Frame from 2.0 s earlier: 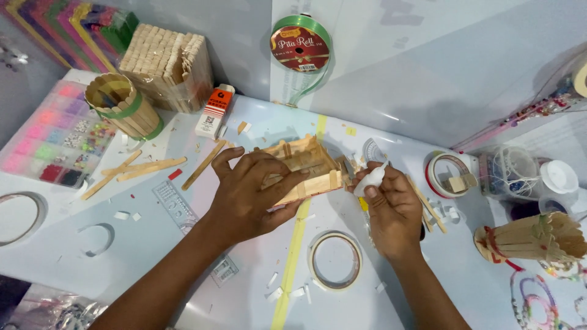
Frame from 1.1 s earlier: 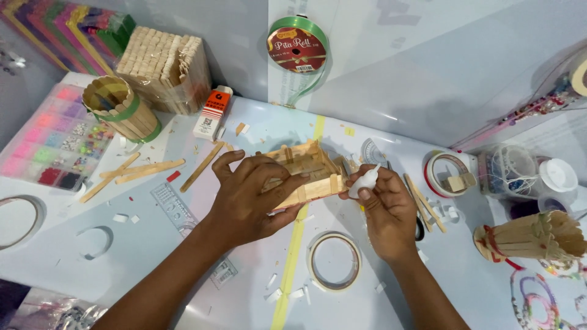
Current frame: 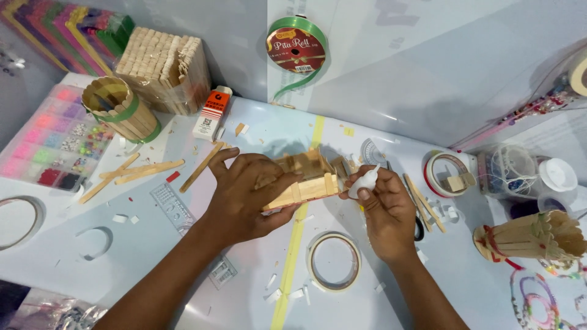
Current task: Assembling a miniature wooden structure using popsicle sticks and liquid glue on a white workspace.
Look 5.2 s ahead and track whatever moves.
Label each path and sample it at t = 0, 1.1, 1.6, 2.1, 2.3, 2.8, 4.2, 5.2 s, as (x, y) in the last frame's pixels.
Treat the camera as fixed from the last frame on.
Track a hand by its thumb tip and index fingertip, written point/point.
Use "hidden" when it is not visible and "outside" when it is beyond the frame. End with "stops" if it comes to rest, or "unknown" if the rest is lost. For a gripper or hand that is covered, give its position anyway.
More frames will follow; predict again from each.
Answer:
right hand: (364, 188)/(363, 169) (362, 187)/(362, 167) (362, 187)/(362, 167) (364, 186)/(363, 166) (364, 187)/(364, 167) (363, 187)/(363, 167) (364, 186)/(363, 166) (348, 194)/(357, 185)

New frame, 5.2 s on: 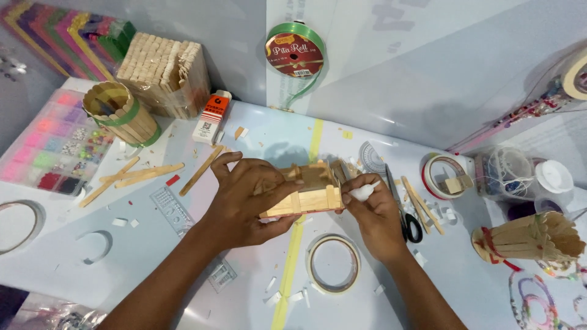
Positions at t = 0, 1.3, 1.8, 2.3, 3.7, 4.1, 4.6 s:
square popsicle-stick tray: (300, 190) (302, 198) (303, 191) (307, 192) (303, 189) (294, 180) (283, 177)
small white glue bottle: (362, 192) (361, 201) (362, 202) (355, 212) (366, 202) (358, 203) (353, 201)
left hand: (299, 211)/(302, 187) (303, 222)/(308, 195) (289, 206)/(296, 177) (296, 209)/(304, 191) (306, 232)/(304, 207) (292, 210)/(292, 213) (284, 211)/(279, 214)
right hand: (346, 196)/(355, 187) (335, 205)/(337, 180) (337, 202)/(341, 180) (331, 206)/(334, 182) (342, 193)/(340, 188) (334, 198)/(334, 188) (343, 207)/(341, 198)

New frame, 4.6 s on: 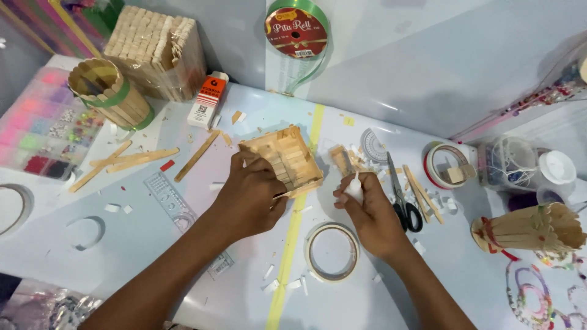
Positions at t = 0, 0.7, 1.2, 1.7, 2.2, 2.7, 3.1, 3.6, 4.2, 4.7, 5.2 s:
square popsicle-stick tray: (283, 163) (286, 156) (285, 152) (309, 156) (301, 200) (303, 195) (292, 209) (289, 209) (290, 184) (297, 184) (291, 161)
small white glue bottle: (354, 190) (341, 200) (342, 200) (373, 196) (371, 203) (351, 196) (320, 184) (320, 181) (343, 165) (368, 170) (377, 173)
left hand: (283, 199)/(278, 202) (283, 186)/(284, 189) (276, 175)/(274, 182) (253, 169)/(276, 180) (252, 184)/(273, 196) (277, 205)/(258, 191) (257, 192)/(258, 185) (252, 188)/(252, 180) (258, 185)/(250, 158) (254, 177)/(262, 180) (285, 186)/(287, 193)
right hand: (344, 195)/(342, 186) (339, 207)/(333, 191) (338, 207)/(333, 188) (367, 204)/(373, 186) (363, 212)/(368, 195) (348, 203)/(345, 185) (313, 192)/(311, 175) (318, 189)/(315, 176) (344, 176)/(347, 163) (369, 180)/(375, 168) (374, 183)/(381, 167)

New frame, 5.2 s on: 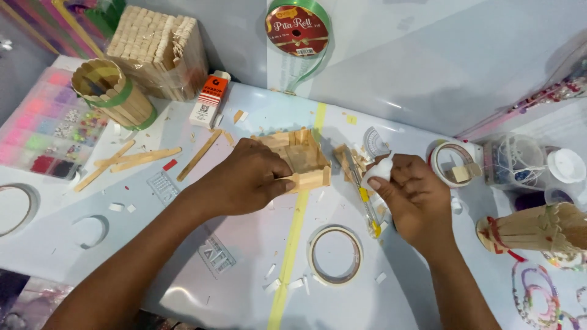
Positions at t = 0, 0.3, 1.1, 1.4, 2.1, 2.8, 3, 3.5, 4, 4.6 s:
square popsicle-stick tray: (292, 160) (289, 157) (288, 154) (288, 154) (287, 154) (287, 153) (286, 155) (290, 178) (277, 194) (273, 192)
small white glue bottle: (379, 172) (356, 184) (336, 183) (331, 181) (322, 176) (331, 177) (338, 173) (373, 171) (355, 176) (296, 180)
left hand: (285, 185)/(288, 192) (282, 172)/(285, 182) (280, 164)/(282, 172) (279, 164)/(282, 171) (279, 164)/(279, 176) (279, 165)/(277, 178) (278, 169)/(277, 179) (250, 184)/(260, 194) (237, 157)/(259, 135) (273, 223)/(249, 158)
right hand: (376, 182)/(384, 166) (353, 195)/(354, 175) (336, 189)/(328, 172) (334, 184)/(324, 170) (330, 178)/(318, 166) (333, 184)/(326, 169) (340, 180)/(338, 164) (375, 180)/(381, 162) (353, 185)/(358, 165) (297, 187)/(289, 172)

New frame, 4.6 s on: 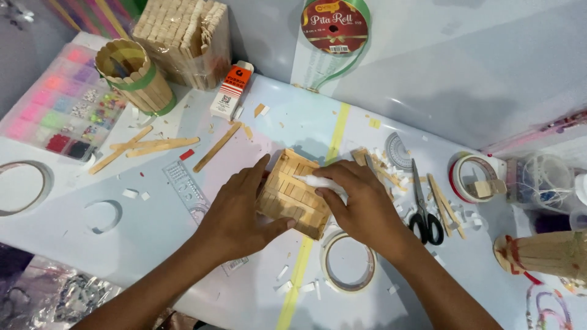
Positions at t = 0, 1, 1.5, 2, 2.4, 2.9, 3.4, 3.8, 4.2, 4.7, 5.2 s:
square popsicle-stick tray: (295, 193) (293, 194) (293, 194) (292, 194) (293, 193) (293, 193) (298, 193) (305, 193) (307, 193) (315, 196) (313, 198)
small white glue bottle: (321, 182) (300, 176) (299, 177) (300, 182) (290, 189) (289, 190) (324, 179) (337, 169) (346, 171) (368, 169) (358, 146)
left hand: (292, 225)/(272, 155) (259, 187)/(264, 174) (258, 185)/(264, 174) (259, 187)/(264, 175) (261, 187)/(265, 176) (261, 188)/(264, 177) (267, 193)/(267, 175) (328, 257)/(278, 162) (319, 244)/(288, 151) (304, 252)/(304, 148) (295, 257)/(310, 151)
right hand: (321, 190)/(314, 174) (304, 182)/(298, 173) (303, 184)/(298, 174) (303, 187)/(295, 176) (293, 194)/(286, 186) (292, 194)/(285, 185) (324, 184)/(317, 171) (335, 177)/(336, 158) (344, 180)/(343, 161) (366, 180)/(371, 157) (354, 153)/(355, 138)

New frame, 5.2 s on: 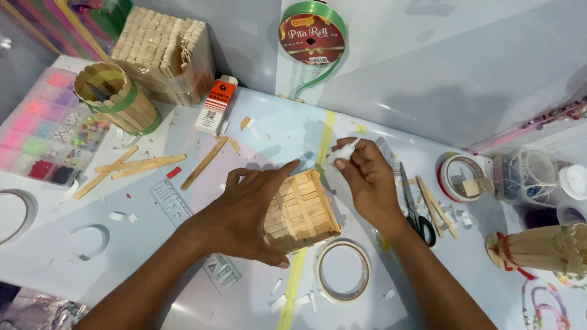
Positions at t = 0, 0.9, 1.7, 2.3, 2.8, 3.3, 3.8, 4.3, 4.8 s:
square popsicle-stick tray: (299, 211) (300, 211) (302, 210) (301, 210) (305, 212) (308, 213) (315, 209) stops
small white glue bottle: (341, 155) (300, 162) (305, 165) (306, 164) (310, 164) (312, 163) (339, 154) (362, 146) (352, 150)
left hand: (285, 272)/(294, 163) (281, 262)/(293, 159) (287, 254)/(286, 170) (286, 253)/(286, 165) (278, 252)/(300, 167) (278, 251)/(308, 168) (286, 245)/(321, 176) stops
right hand: (338, 162)/(339, 148) (300, 169)/(295, 156) (303, 170)/(299, 161) (303, 171)/(300, 161) (307, 170)/(303, 160) (313, 169)/(308, 162) (339, 158)/(336, 145) (361, 147)/(362, 134) (352, 151)/(349, 140)

